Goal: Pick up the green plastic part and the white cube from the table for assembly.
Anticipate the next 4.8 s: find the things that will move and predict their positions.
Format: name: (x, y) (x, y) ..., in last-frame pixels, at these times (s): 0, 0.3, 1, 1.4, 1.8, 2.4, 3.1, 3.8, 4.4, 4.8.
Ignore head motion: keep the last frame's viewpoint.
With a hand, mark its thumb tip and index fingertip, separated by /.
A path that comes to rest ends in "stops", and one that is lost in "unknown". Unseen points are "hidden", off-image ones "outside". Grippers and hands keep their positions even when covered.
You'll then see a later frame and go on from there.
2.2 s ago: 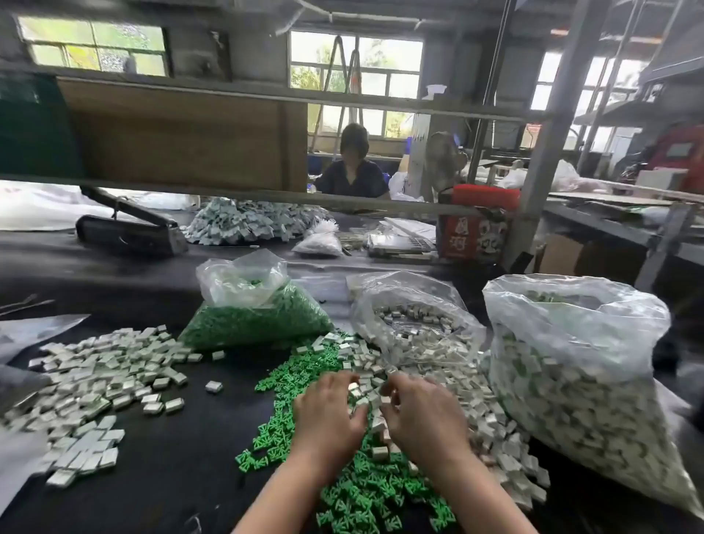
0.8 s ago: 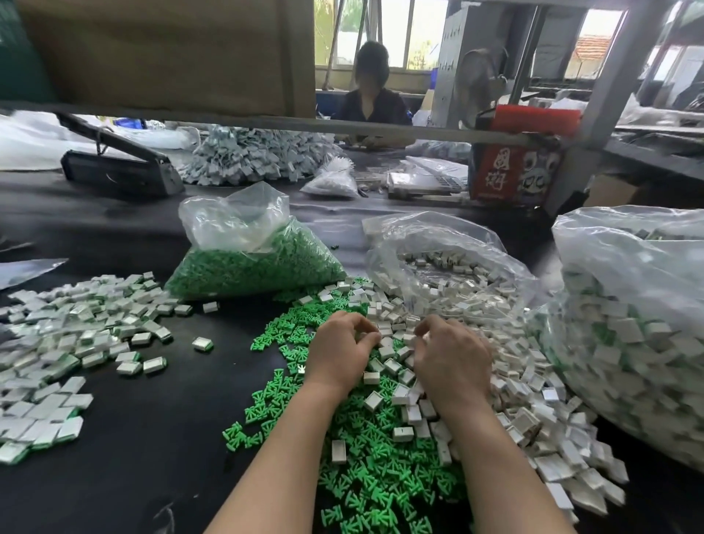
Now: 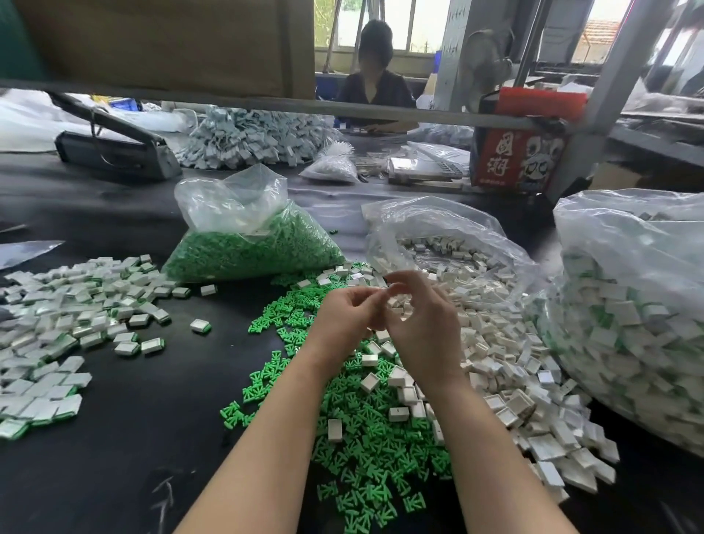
white plastic cube: hidden hidden hidden (363, 293) (369, 289) (371, 288) (375, 285) (375, 293) (378, 295) (382, 299)
left hand: (390, 292)/(395, 300) (346, 282)/(344, 281) (359, 301)/(347, 291) (368, 303)/(360, 293) (376, 299)/(371, 284) (372, 295)/(363, 286) (376, 295)/(370, 288) (377, 299)/(370, 293) (379, 301)/(387, 323) (381, 302)/(387, 323)
right hand: (378, 303)/(386, 278) (343, 337)/(339, 334) (348, 329)/(346, 326) (387, 296)/(390, 288) (389, 290)/(393, 282) (391, 290)/(395, 282) (384, 293)/(389, 284) (381, 298)/(383, 295) (393, 290)/(387, 310) (391, 290)/(387, 321)

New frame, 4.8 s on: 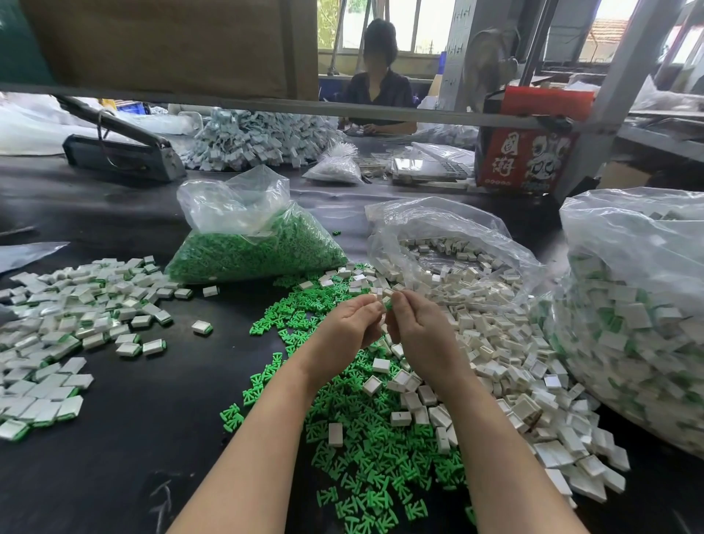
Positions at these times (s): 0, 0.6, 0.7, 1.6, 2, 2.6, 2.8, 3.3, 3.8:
left hand: (383, 304)/(388, 325) (383, 309)/(389, 327) (385, 305)/(397, 322) (390, 301)/(410, 302) (388, 300)/(401, 312) (386, 291)/(401, 284) (389, 291)/(393, 289) (382, 294)/(390, 295) (388, 293)/(405, 300)
right hand: (393, 292)/(389, 323) (386, 299)/(385, 329) (388, 293)/(384, 326) (394, 299)/(385, 314) (389, 303)/(384, 315) (397, 276)/(373, 307) (394, 279)/(366, 306) (384, 283)/(359, 321) (382, 286)/(366, 323)

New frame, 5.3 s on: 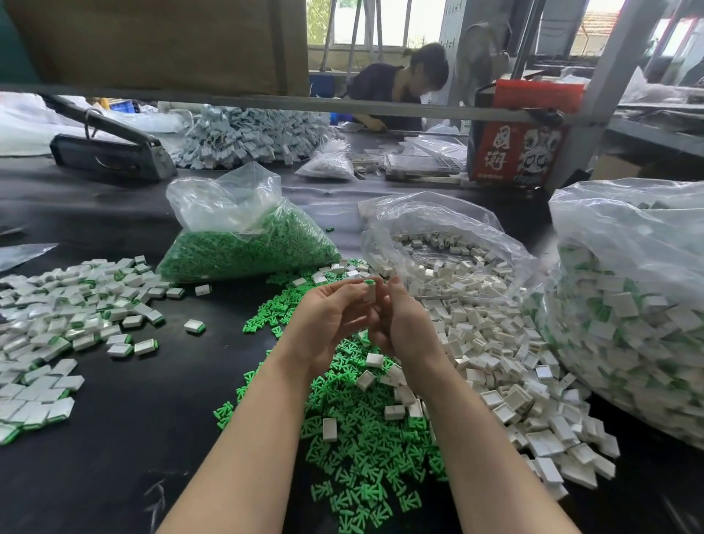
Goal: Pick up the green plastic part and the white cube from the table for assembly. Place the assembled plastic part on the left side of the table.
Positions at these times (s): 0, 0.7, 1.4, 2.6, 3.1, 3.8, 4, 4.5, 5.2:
white plastic cube: (366, 284) (270, 306) (192, 324) stops
green plastic clip: (371, 283) (196, 318) (197, 328) stops
left hand: (367, 289)/(382, 287) (188, 318)/(179, 312) (307, 327)/(304, 320) (337, 287)/(334, 298) (321, 274)/(328, 283) (365, 294)/(363, 289) (364, 288)/(363, 283) (368, 287)/(372, 284) (362, 292)/(368, 297)
right hand: (391, 275)/(364, 312) (391, 281)/(387, 320) (391, 323)/(391, 317) (341, 333)/(343, 325) (346, 327)/(350, 330) (366, 289)/(364, 287) (383, 277)/(368, 296) (378, 277)/(350, 302) (365, 283)/(344, 311)

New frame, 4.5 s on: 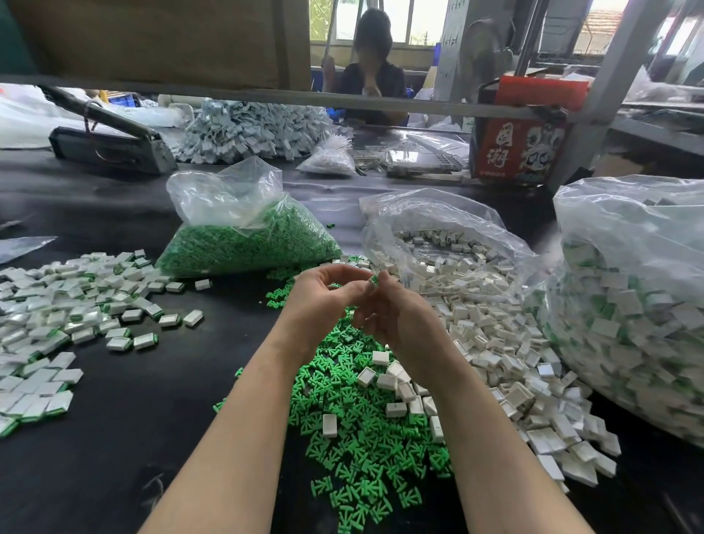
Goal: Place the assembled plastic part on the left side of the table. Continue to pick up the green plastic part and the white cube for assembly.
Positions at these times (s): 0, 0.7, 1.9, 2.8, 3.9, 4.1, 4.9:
white plastic cube: (370, 281) hidden hidden (365, 275) (204, 321) stops
green plastic clip: (374, 281) hidden hidden hidden (206, 326) stops
white plastic cube: hidden hidden hidden hidden (357, 315) (356, 314) (362, 286)
left hand: (369, 283)/(373, 280) (363, 288)/(370, 293) (375, 292)/(367, 297) (370, 287)/(367, 293) (344, 318)/(345, 312) (355, 318)/(364, 299) (359, 292)/(363, 277)
right hand: (379, 272)/(351, 298) (366, 278)/(345, 307) (361, 287)/(358, 310) (366, 275)/(352, 309) (355, 337)/(357, 324) (371, 322)/(365, 326) (381, 300)/(381, 296)

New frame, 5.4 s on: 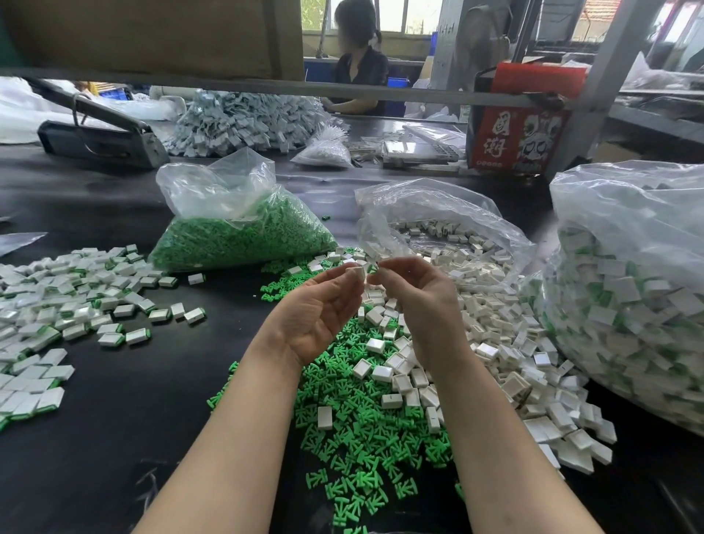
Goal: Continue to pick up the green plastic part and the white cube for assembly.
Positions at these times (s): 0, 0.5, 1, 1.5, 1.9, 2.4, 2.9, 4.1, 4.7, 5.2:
white plastic cube: (362, 271) (361, 270) (370, 268) (369, 271) (368, 273) (366, 270) (366, 270) (367, 286) (368, 294) (368, 296)
green plastic clip: (372, 268) (370, 270) (380, 269) (378, 268) (376, 269) (373, 271) (371, 272) (371, 290) (371, 299) (370, 301)
left hand: (355, 277)/(357, 269) (355, 277)/(354, 269) (362, 280)/(361, 271) (368, 281)/(361, 274) (372, 283)/(366, 277) (370, 280)/(361, 276) (367, 282)/(362, 276) (369, 291)/(362, 313) (371, 299)/(378, 318) (371, 301)/(376, 325)
right hand: (377, 274)/(378, 268) (375, 278)/(377, 268) (386, 272)/(382, 262) (385, 268)/(385, 260) (383, 268)/(383, 260) (376, 272)/(379, 265) (371, 276)/(375, 266) (372, 286)/(374, 310) (370, 294)/(374, 317) (369, 295)/(374, 322)

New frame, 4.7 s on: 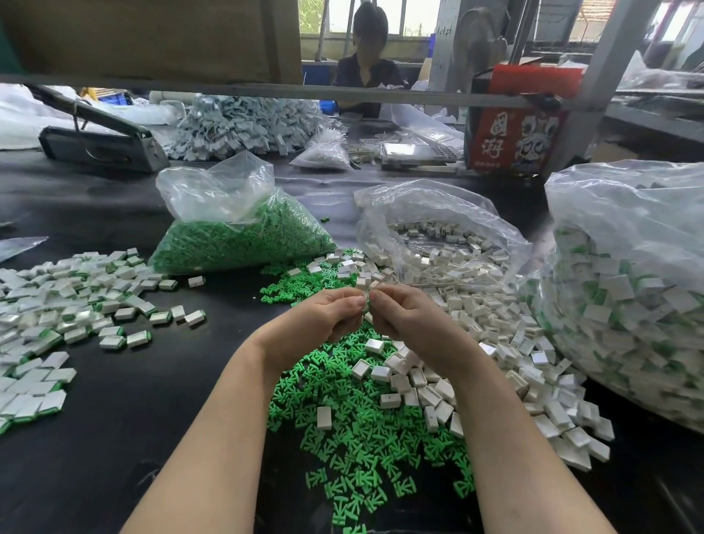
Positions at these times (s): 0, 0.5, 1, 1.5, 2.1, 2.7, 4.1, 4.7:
white plastic cube: (365, 295) (365, 297) (364, 293) (361, 282) (361, 282) (362, 281) hidden (364, 268)
green plastic clip: (368, 299) (367, 301) (366, 297) hidden hidden hidden hidden (371, 267)
left hand: (369, 299)/(375, 319) (368, 302)/(374, 326) (366, 299)/(366, 320) (365, 289)/(379, 305) (361, 281)/(380, 288) (361, 284)/(376, 295) (373, 285)/(395, 291) (366, 271)/(379, 269)
right hand: (368, 295)/(371, 318) (366, 296)/(372, 322) (367, 294)/(375, 318) (364, 284)/(364, 311) (366, 277)/(366, 296) (370, 282)/(365, 299) (377, 281)/(367, 309) (396, 257)/(366, 297)

